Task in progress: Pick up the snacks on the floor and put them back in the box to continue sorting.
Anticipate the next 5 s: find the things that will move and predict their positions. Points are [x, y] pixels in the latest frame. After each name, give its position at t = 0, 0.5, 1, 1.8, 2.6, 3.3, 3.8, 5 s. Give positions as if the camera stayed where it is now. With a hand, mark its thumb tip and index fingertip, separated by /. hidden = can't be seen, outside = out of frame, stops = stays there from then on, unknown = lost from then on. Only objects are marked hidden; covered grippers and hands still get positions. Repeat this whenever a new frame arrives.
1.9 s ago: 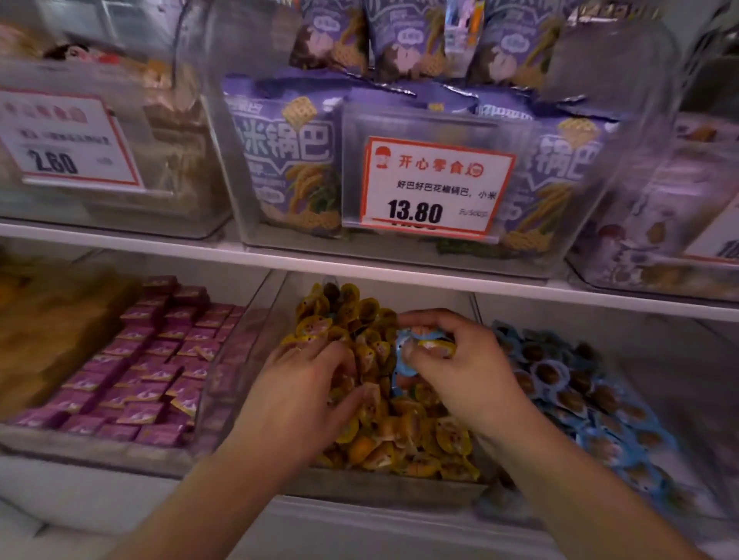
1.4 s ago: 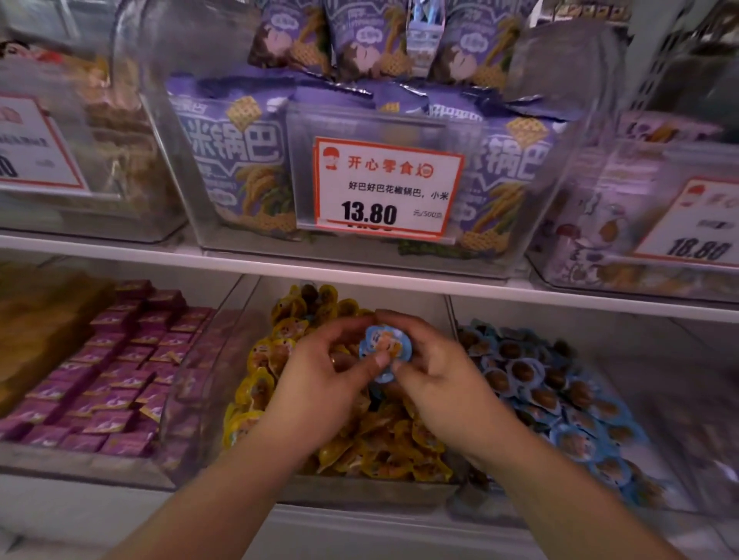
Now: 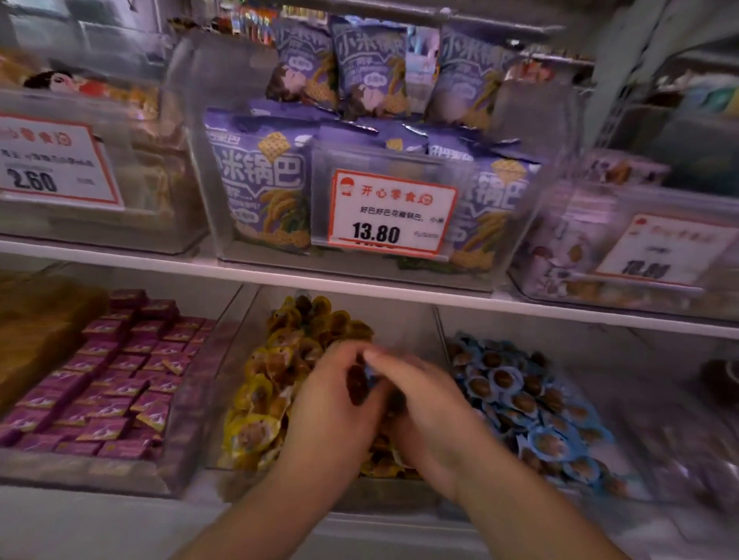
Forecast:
blue snack cup: hidden hidden hidden hidden hidden [320, 329] [295, 353] [367, 370]
yellow snack cup: hidden hidden hidden hidden hidden [343, 330] [338, 355] hidden
left hand: [387, 376]/[388, 353] [408, 387]/[408, 362] [374, 401]/[384, 349] [372, 406]/[391, 359] [375, 374]/[388, 354] [358, 351]/[339, 330] [335, 350]/[325, 332] [359, 343]/[369, 380]
right hand: [368, 354]/[351, 353] [515, 347]/[522, 335] [427, 377]/[412, 342] [424, 380]/[409, 352] [422, 381]/[409, 350] [408, 370]/[400, 337] [350, 372]/[340, 353] [339, 387]/[350, 358]

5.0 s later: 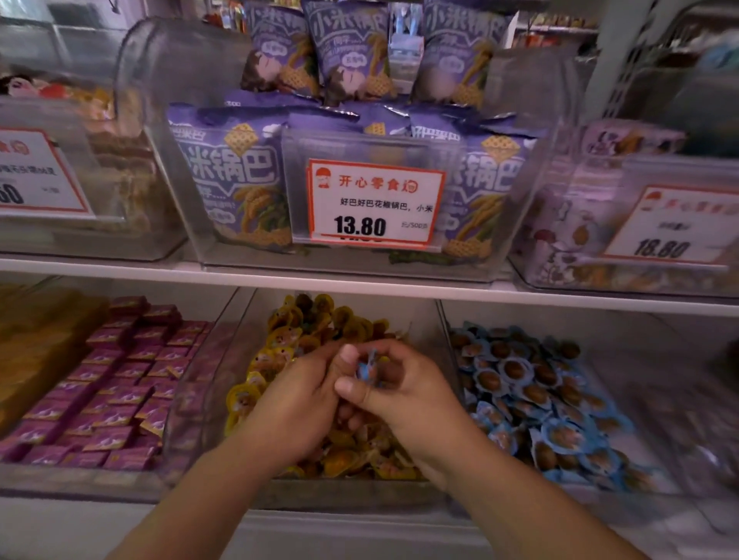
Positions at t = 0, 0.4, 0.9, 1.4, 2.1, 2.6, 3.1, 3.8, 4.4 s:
blue snack cup: hidden hidden hidden [286, 342] [193, 373] [200, 368] [273, 369] [347, 359] [313, 359]
blue snack cup: hidden hidden hidden hidden hidden hidden [350, 346] [351, 430] hidden
left hand: [356, 343]/[369, 379] [342, 350]/[348, 319] [396, 353]/[402, 346] [296, 323]/[295, 323] [192, 345]/[211, 342] [196, 344]/[218, 340] [281, 363]/[297, 352] [370, 380]/[360, 374] [357, 352]/[349, 346]
right hand: [339, 388]/[350, 358] [492, 373]/[494, 341] [460, 368]/[448, 342] [463, 356]/[442, 345] [266, 336]/[275, 305] [288, 357]/[307, 346] [355, 350]/[350, 339] [417, 361]/[410, 354] [388, 387]/[398, 361]

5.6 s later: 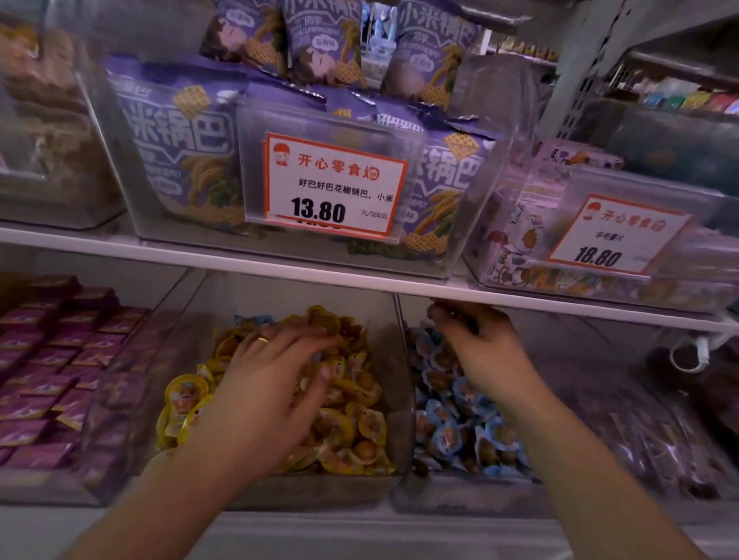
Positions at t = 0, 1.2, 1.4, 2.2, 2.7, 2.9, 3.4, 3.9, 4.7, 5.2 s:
blue snack cup: hidden [304, 329] [321, 345] [235, 400] [232, 403] [233, 402] [258, 393] [283, 384] [288, 369] [291, 358]
blue snack cup: hidden hidden hidden hidden hidden [277, 329] [306, 393] [356, 334] [371, 351] [353, 389]
left hand: [328, 370]/[338, 343] [250, 373]/[263, 347] [254, 354]/[262, 329] [229, 367]/[247, 350] [231, 370]/[250, 353] [232, 372]/[250, 354] [286, 383]/[287, 368] [285, 376]/[269, 375] [272, 371]/[296, 355] [301, 374]/[309, 351]
right hand: [436, 308]/[428, 302] [282, 354]/[287, 325] [295, 328]/[288, 324] [228, 324]/[229, 319] [228, 345]/[226, 345] [276, 358]/[257, 344] [296, 408]/[266, 377] [352, 336]/[339, 319] [332, 341]/[339, 345] [342, 363]/[328, 351]

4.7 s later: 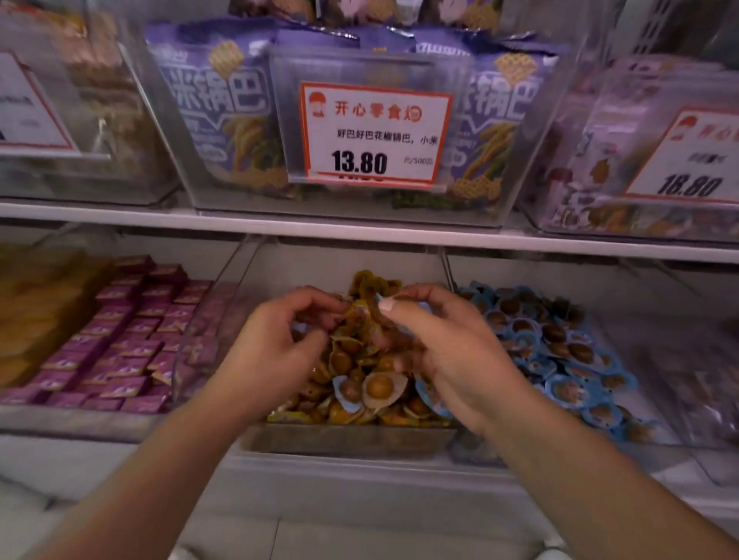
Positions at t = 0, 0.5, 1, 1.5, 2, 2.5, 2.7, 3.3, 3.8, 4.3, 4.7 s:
blue snack cup: [340, 328] [343, 317] [477, 313] hidden hidden hidden hidden hidden hidden hidden hidden
blue snack cup: [420, 308] [405, 346] hidden hidden hidden hidden hidden hidden hidden hidden hidden
blue snack cup: [431, 396] [431, 395] [431, 393] [431, 392] [305, 311] [231, 302] [237, 302] [242, 300] [243, 299] [242, 299] [243, 293]
left hand: [325, 331]/[347, 315] [353, 332]/[359, 310] [488, 353]/[462, 258] [460, 401]/[449, 362] [330, 311]/[328, 302] [231, 298]/[228, 280] [230, 302]/[226, 283] [235, 298]/[235, 284] [232, 297]/[236, 283] [231, 298]/[236, 283] [232, 292]/[235, 277]
right hand: [381, 300]/[387, 303] [392, 322]/[378, 311] [442, 315]/[426, 314] [537, 315]/[527, 301] [478, 297]/[460, 287] [257, 329]/[264, 322] [317, 348]/[297, 328] [317, 326]/[309, 312] [307, 333]/[293, 308] [313, 331]/[309, 320] [303, 304]/[301, 295]

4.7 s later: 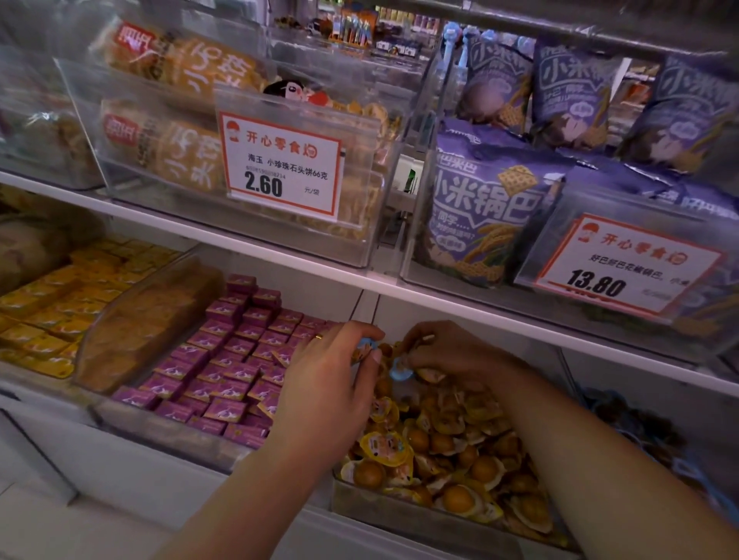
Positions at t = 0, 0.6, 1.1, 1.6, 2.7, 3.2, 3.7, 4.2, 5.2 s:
blue snack cup: [365, 345] [453, 398] [471, 404] [428, 404] [489, 404] hidden hidden hidden hidden
blue snack cup: [401, 369] [492, 416] [485, 429] [478, 442] [526, 412] [650, 417] hidden hidden hidden
yellow snack cup: [430, 373] [504, 401] [485, 391] [495, 418] hidden hidden hidden hidden hidden
left hand: [375, 350]/[382, 336] [481, 397]/[483, 399] [465, 410]/[483, 397] [441, 390]/[451, 380] [524, 403]/[522, 393] [636, 474]/[618, 407] [437, 408]/[475, 384] [375, 403]/[398, 377] [377, 404]/[402, 383]
right hand: [404, 363]/[402, 354] [474, 420]/[478, 390] [474, 406]/[469, 375] [480, 423]/[470, 398] [527, 378]/[502, 373] [657, 404]/[650, 393] [657, 408]/[633, 395] [388, 380]/[391, 360] [398, 357]/[404, 356]

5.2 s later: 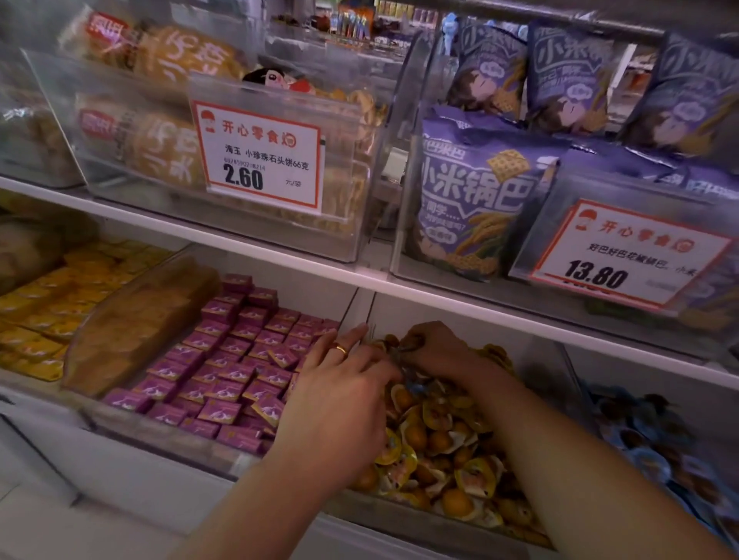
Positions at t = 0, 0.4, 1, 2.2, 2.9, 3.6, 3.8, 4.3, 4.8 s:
blue snack cup: hidden [431, 366] [427, 399] [443, 448] [444, 438] hidden hidden hidden hidden
blue snack cup: [409, 344] [468, 348] [509, 400] [447, 440] [456, 436] [646, 480] hidden hidden hidden
yellow snack cup: hidden [469, 385] [490, 427] hidden hidden hidden hidden hidden hidden
left hand: [373, 404]/[399, 382] [474, 395]/[445, 319] [434, 398]/[450, 380] [447, 456]/[466, 434] [436, 453]/[463, 431] [450, 392]/[457, 378] [374, 395]/[375, 360] [356, 409]/[381, 384] [356, 411]/[387, 383]
right hand: [397, 355]/[403, 354] [439, 360]/[419, 352] [492, 414]/[474, 393] [456, 460]/[446, 408] [453, 446]/[444, 414] [661, 467]/[658, 437] [538, 441]/[513, 411] [419, 406]/[413, 381] [411, 412]/[404, 383]

